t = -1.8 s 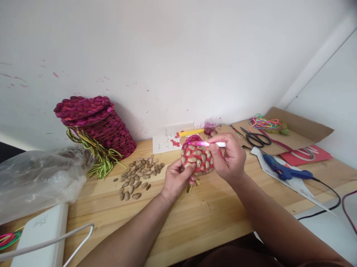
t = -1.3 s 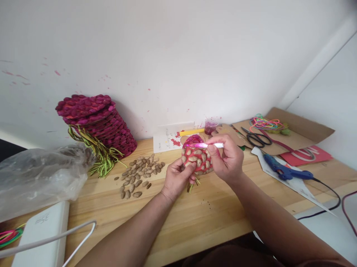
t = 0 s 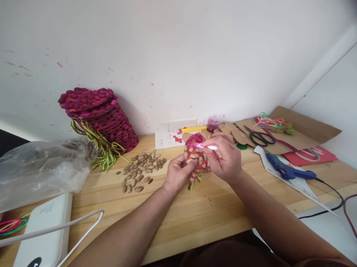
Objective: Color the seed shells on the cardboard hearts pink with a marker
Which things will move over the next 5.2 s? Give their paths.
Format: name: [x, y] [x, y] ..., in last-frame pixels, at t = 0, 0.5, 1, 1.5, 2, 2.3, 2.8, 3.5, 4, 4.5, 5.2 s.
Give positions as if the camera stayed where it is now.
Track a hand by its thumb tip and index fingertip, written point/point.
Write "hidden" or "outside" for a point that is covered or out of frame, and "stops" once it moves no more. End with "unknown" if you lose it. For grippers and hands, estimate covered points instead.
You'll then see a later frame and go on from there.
white marker with pink tip: [205, 147] [204, 146] [204, 146] [205, 145] [205, 144] [206, 143] [205, 143] [208, 139] stops
right hand: [205, 147]/[202, 147] [205, 147]/[201, 146] [205, 147]/[201, 146] [206, 146]/[202, 145] [207, 144]/[204, 144] [207, 144]/[204, 143] [206, 143]/[203, 143] [211, 139]/[208, 138] [212, 137]/[209, 137] stops

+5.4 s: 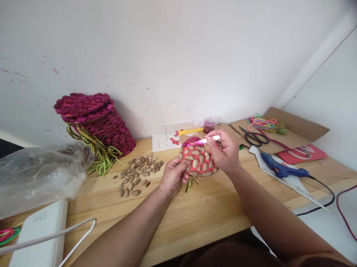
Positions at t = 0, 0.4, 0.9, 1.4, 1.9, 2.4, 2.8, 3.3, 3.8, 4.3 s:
cardboard heart covered with seed shells: [198, 158] [198, 158] [196, 154] [195, 151] [194, 151] [194, 151] [194, 152] [195, 153] stops
white marker with pink tip: [205, 140] [204, 141] [212, 133] [224, 117] [216, 118] [217, 117] [220, 116] [212, 134] [207, 141] [206, 142]
right hand: [208, 138]/[206, 138] [208, 138]/[205, 138] [216, 130]/[214, 130] [229, 111]/[226, 115] [213, 117]/[214, 120] [215, 115]/[215, 118] [223, 113]/[221, 115] [212, 129]/[212, 130] [208, 141]/[205, 141] [207, 141]/[204, 142]

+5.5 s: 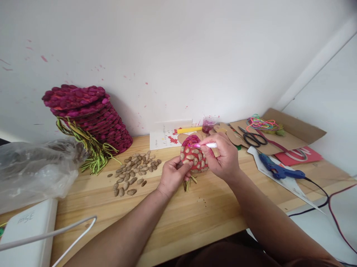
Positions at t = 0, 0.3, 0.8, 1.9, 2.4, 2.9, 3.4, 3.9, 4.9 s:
right hand: [204, 146]/[201, 146] [203, 146]/[201, 147] [203, 147]/[200, 148] [202, 146]/[199, 148] [200, 148]/[197, 150] [199, 149]/[197, 152] [202, 145]/[200, 146] [204, 144]/[202, 145] [210, 138]/[208, 138]

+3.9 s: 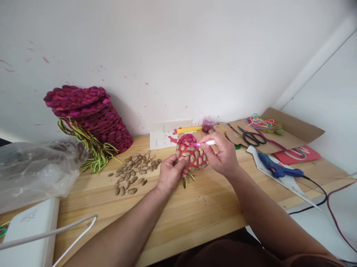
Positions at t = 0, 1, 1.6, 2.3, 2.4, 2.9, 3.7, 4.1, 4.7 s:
white marker with pink tip: [203, 143] [207, 139] stops
right hand: [203, 144]/[201, 145] [209, 137]/[207, 138] stops

